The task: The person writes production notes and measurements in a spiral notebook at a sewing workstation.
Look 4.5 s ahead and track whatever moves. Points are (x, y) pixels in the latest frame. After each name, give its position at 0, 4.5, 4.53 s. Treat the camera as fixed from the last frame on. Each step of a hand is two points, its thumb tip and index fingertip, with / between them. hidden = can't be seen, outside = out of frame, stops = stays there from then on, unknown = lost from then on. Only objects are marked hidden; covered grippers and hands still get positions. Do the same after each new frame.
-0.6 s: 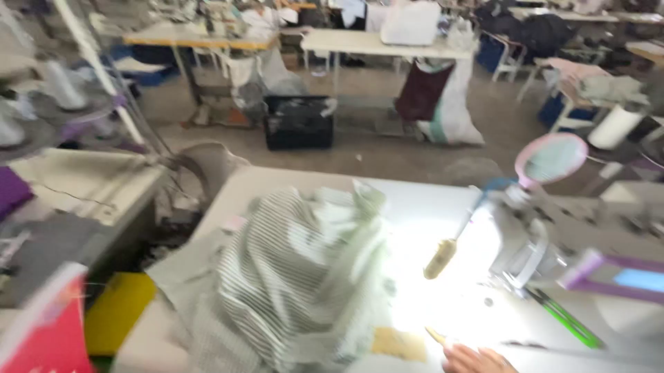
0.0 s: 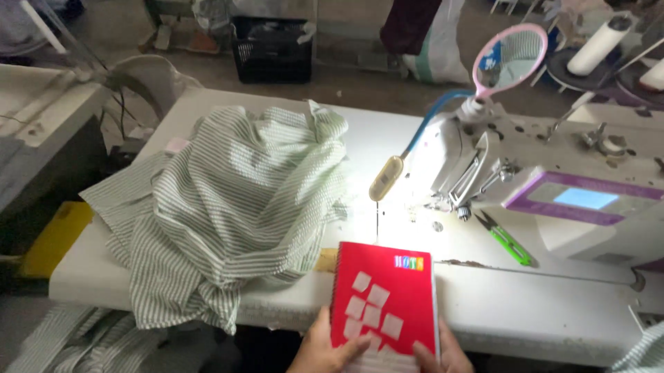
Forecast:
red spiral notebook: (384, 309) (398, 263) (400, 267)
left hand: (369, 332)/(354, 301) (286, 318)/(300, 315) (286, 318)/(300, 315)
right hand: (419, 343)/(421, 306) (360, 335)/(346, 306) (366, 331)/(345, 305)

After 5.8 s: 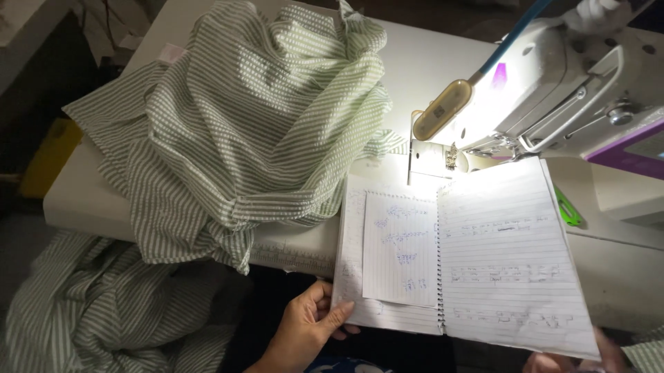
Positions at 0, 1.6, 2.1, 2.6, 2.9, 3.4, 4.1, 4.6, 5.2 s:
red spiral notebook: (451, 259) (448, 251) (438, 253) (450, 247) (445, 237) (460, 250) (457, 247) (465, 239) (449, 236)
ballpoint pen: hidden hidden hidden (447, 316) (543, 307) (612, 323) (567, 370) (499, 362) (424, 354)
torn piece of lined paper: hidden (389, 300) (390, 295) (410, 287) (492, 280) (520, 285) (498, 304) (465, 286) (415, 261)
clear pen cap with dark clip: hidden hidden hidden (439, 312) (545, 302) (621, 306) (564, 366) (492, 360) (413, 354)
left hand: (349, 307)/(346, 302) (357, 298)/(357, 289) (362, 292)/(358, 280) (371, 281)/(369, 267) (366, 267)/(360, 258) (390, 282)/(387, 259) (475, 302)/(471, 231) (477, 296)/(475, 224) (360, 295)/(387, 265)

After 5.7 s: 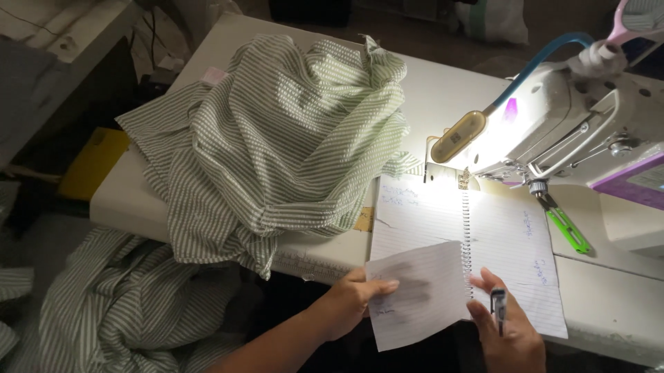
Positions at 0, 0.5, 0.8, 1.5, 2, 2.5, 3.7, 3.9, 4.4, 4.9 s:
ballpoint pen: (499, 311) (508, 278) (493, 275) (476, 265) (472, 267) (404, 294) (468, 258) (450, 249) (446, 250) (444, 250)
torn piece of lined paper: (417, 295) (437, 267) (435, 267) (427, 256) stops
clear pen cap with dark clip: (499, 303) (511, 263) (492, 261) (517, 280) (513, 256) (391, 277) stops
left hand: (395, 283)/(398, 276) (413, 248)/(412, 235) (393, 286)/(391, 260) (398, 299)/(394, 260) (385, 286)/(393, 259) (391, 280)/(401, 266) (395, 285)/(390, 268) stops
right hand: (471, 305)/(475, 285) (483, 286)/(486, 279) (488, 268)/(497, 259) (460, 240)/(435, 247) (459, 270)/(433, 272) (410, 312)/(407, 291) (450, 239)/(446, 233) (420, 225)/(425, 238) (419, 225)/(419, 238) (417, 225)/(419, 237)

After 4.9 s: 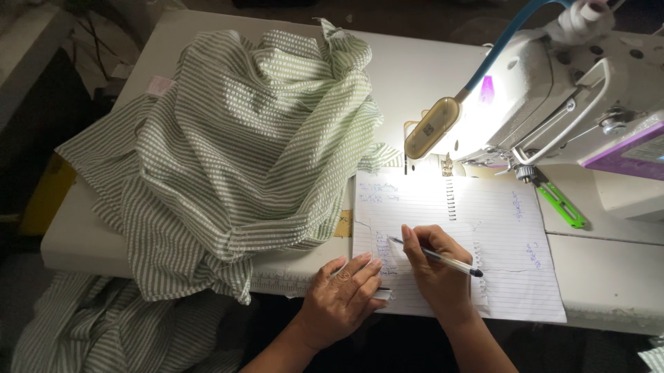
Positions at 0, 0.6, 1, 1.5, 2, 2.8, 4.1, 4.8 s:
ballpoint pen: (437, 256) (440, 257) (440, 256) (443, 255) (446, 254) (447, 254) (453, 248) (454, 248)
right hand: (405, 232)/(408, 244) (409, 231)/(411, 244) (411, 230)/(412, 244) (414, 228)/(414, 244) (418, 227)/(418, 246) (420, 225)/(421, 245) (410, 227)/(417, 246) (412, 225)/(417, 245)

